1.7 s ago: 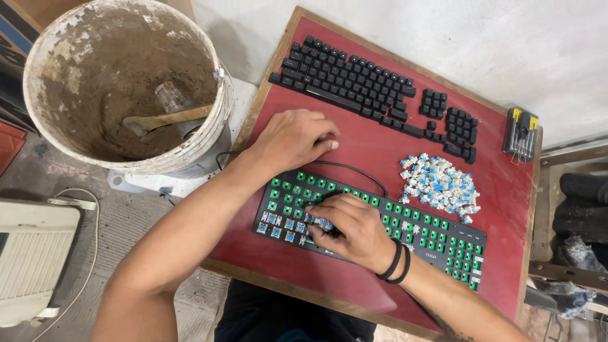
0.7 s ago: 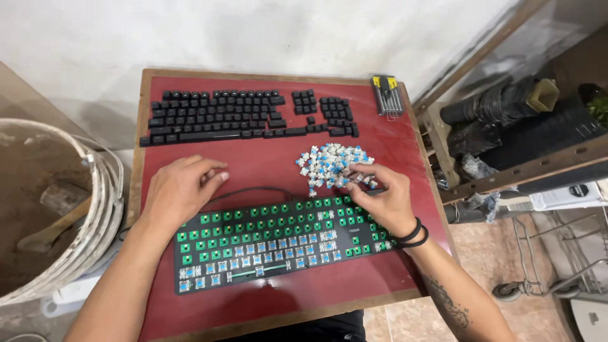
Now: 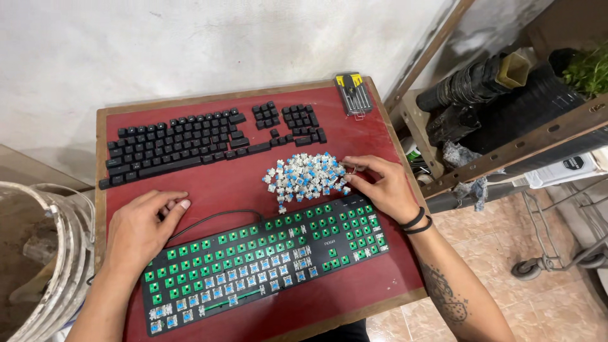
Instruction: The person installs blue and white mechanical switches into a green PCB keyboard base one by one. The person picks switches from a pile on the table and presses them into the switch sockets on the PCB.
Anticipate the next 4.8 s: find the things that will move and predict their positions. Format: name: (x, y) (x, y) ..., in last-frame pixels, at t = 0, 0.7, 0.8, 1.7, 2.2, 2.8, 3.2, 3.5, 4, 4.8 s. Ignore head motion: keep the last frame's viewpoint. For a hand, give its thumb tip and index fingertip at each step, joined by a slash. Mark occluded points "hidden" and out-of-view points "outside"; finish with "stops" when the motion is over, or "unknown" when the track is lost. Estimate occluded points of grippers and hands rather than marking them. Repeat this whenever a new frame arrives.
small metal switch puller: (353, 170) (355, 175) (353, 177) (348, 169) (348, 168) (339, 174) (340, 175) (370, 160) (370, 165) (369, 170)
left hand: (185, 204)/(186, 197) (211, 206)/(213, 198) (199, 213)/(202, 203) (169, 227)/(171, 215) (270, 216)/(269, 218) (296, 210)/(290, 212) (292, 207)/(289, 207) (319, 203)/(339, 176) (325, 197)/(340, 175) (325, 196)/(339, 169)
right hand: (346, 178)/(346, 160) (352, 186)/(346, 169) (349, 188)/(343, 170) (351, 175)/(342, 159) (351, 176)/(342, 157) (338, 181)/(328, 164) (345, 175)/(332, 158) (375, 163)/(364, 147) (377, 170)/(367, 154) (375, 175)/(366, 157)

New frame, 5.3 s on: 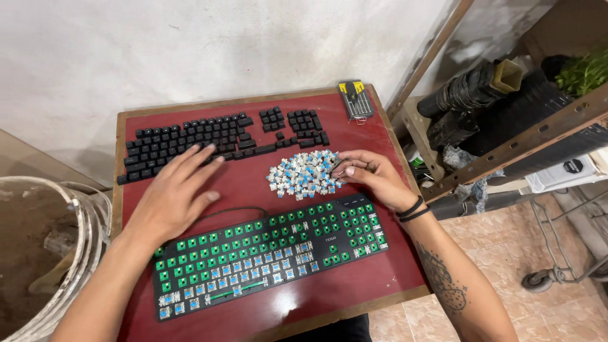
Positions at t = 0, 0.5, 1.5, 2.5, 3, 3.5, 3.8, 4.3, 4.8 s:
small metal switch puller: (341, 168) (286, 197) (218, 280) (311, 191) (338, 167) (333, 168) (281, 223) (233, 269) (229, 276)
blue and white switch: (215, 274) (215, 274) (220, 276) (304, 189) (329, 164) hidden hidden hidden hidden
left hand: (222, 194)/(222, 160) (175, 210)/(177, 194) (176, 212)/(176, 205) (180, 216)/(182, 207) (176, 214)/(180, 208) stops
right hand: (346, 170)/(337, 155) (289, 208)/(276, 186) (210, 286)/(202, 275) (299, 198)/(299, 177) (324, 173)/(326, 155) (323, 178)/(324, 154) (273, 235)/(264, 213) (221, 284)/(217, 263) (220, 284)/(216, 272)

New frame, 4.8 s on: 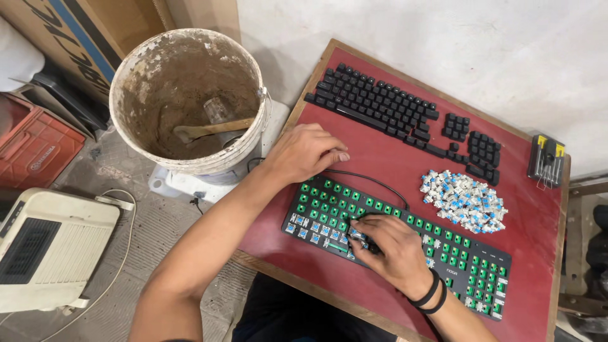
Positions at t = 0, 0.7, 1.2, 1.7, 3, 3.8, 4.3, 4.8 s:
small metal switch puller: (363, 238) (403, 230) (499, 223) (516, 215) (384, 237) (391, 240) (492, 211) (512, 208)
blue and white switch: (354, 233) (387, 226) (480, 213) (498, 206) hidden hidden hidden hidden
blue and white switch: (365, 234) (365, 234) (365, 234) (365, 234) (366, 233) (373, 233) (476, 204) (496, 201)
left hand: (348, 157)/(344, 153) (341, 155)/(342, 151) (338, 154)/(339, 152) (335, 151)/(338, 149) (343, 153)/(342, 149) (343, 155)/(342, 149) (340, 155)/(340, 149) (337, 153)/(338, 149)
right hand: (349, 239)/(354, 227) (390, 235)/(397, 217) (482, 222)/(498, 203) (501, 215)/(512, 203) (367, 241)/(370, 221) (374, 238)/(377, 225) (475, 214)/(491, 197) (496, 210)/(511, 194)

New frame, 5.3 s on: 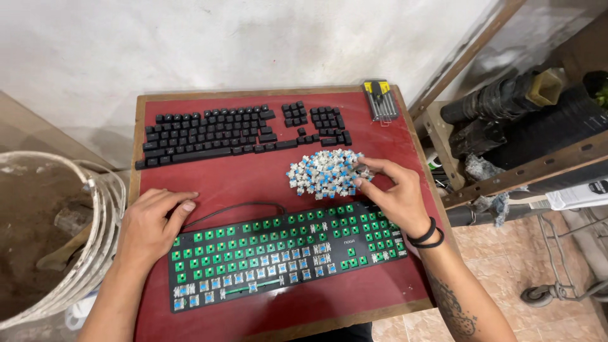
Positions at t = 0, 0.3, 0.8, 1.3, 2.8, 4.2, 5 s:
small metal switch puller: (365, 172) (314, 228) (276, 259) (271, 268) (357, 166) (285, 258) (296, 245)
blue and white switch: (264, 260) (264, 260) (266, 260) (267, 262) (347, 165) hidden hidden
blue and white switch: (275, 258) (275, 258) (275, 258) (275, 258) (275, 258) (274, 259) (286, 246)
right hand: (355, 180)/(358, 158) (304, 240)/(299, 217) (265, 270)/(259, 251) (262, 272)/(256, 260) (349, 175)/(349, 154) (272, 266)/(268, 251) (284, 253)/(283, 235)

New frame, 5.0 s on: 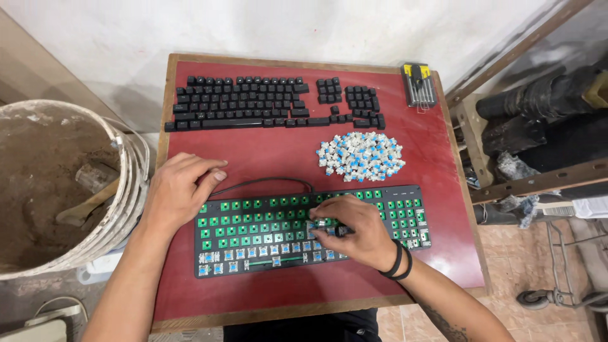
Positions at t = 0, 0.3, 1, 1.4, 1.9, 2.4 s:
small metal switch puller: (326, 224) (368, 178) (399, 136) (406, 134) (351, 213) (321, 236)
blue and white switch: (313, 224) (352, 176) (386, 136) hidden hidden hidden
right hand: (313, 231)/(313, 213) (354, 187)/(357, 166) (388, 141)/(392, 126) (397, 142)/(404, 123) (342, 224)/(339, 202) (312, 244)/(309, 228)

